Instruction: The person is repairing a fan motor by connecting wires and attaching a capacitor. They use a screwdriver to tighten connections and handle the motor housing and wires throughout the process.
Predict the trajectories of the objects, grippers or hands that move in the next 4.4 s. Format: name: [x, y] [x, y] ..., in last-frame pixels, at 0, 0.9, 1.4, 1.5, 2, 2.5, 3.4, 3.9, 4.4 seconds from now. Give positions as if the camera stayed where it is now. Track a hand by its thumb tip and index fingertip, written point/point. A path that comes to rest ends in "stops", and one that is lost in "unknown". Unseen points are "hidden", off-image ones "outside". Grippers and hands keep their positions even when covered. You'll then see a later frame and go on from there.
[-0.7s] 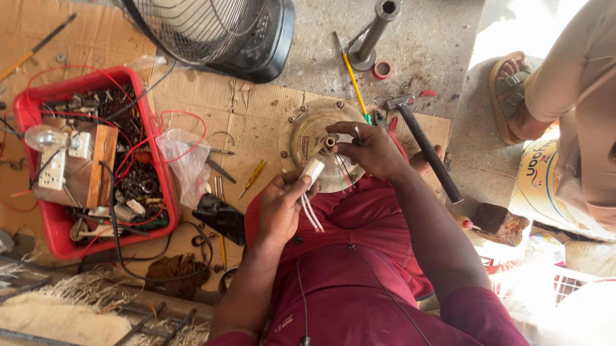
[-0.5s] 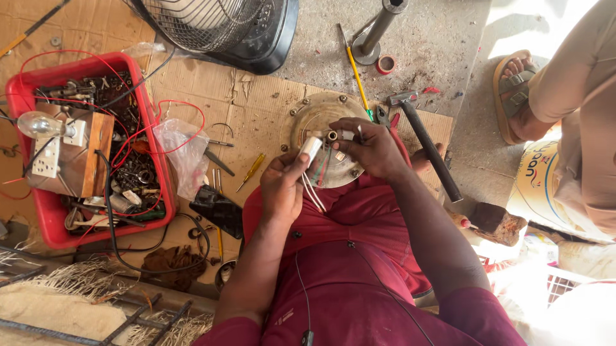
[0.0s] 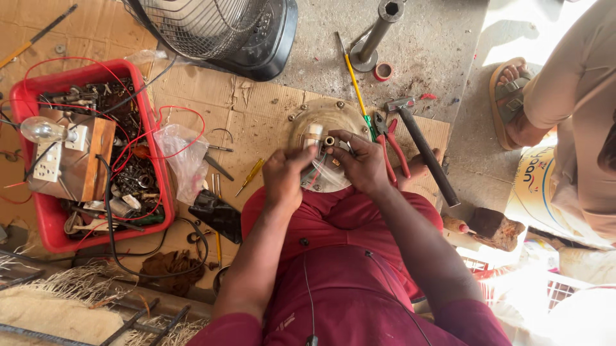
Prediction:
white cylindrical capacitor with leads: [313, 136] [309, 150] [311, 158] stops
thin black and coloured motor wires: [318, 173] [318, 173] [347, 167] [351, 168] [356, 168] [352, 170] [398, 161] [360, 168] hidden
left hand: [311, 147]/[307, 148] [310, 182]/[311, 170] [335, 181]/[338, 172] [344, 187]/[345, 179] [346, 189]/[347, 183] [343, 195]/[344, 189] [345, 184]/[348, 178] [340, 191]/[343, 189] [339, 192]/[343, 188]
right hand: [330, 151]/[332, 133] [368, 170]/[367, 164] [338, 183]/[332, 182] [348, 183]/[343, 182] [353, 196]/[349, 191] [353, 199]/[350, 193] [352, 185]/[347, 187] [352, 202]/[356, 190] [353, 198]/[355, 191]

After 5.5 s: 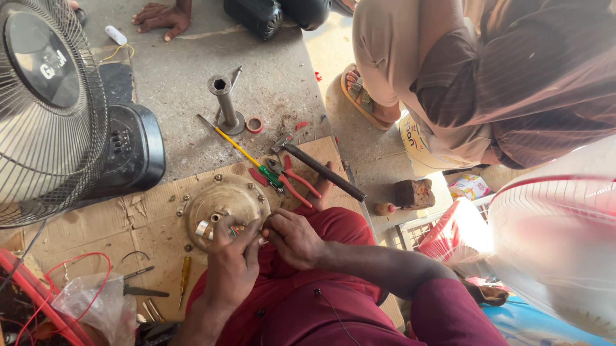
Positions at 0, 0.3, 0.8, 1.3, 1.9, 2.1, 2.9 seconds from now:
thin black and coloured motor wires: hidden hidden [262, 238] [262, 241] [262, 240] [253, 240] [233, 237]
left hand: [257, 240]/[257, 218] [253, 231]/[258, 224] [252, 239]/[254, 231] [257, 240]/[256, 237] [255, 241]/[253, 236] [238, 242]/[233, 235] [225, 268]/[220, 256]
right hand: [264, 233]/[268, 229] [266, 226]/[267, 227] [268, 227]/[271, 233] [264, 234]/[267, 231] [271, 222]/[276, 237] [285, 206]/[284, 221] [245, 266]/[241, 264]

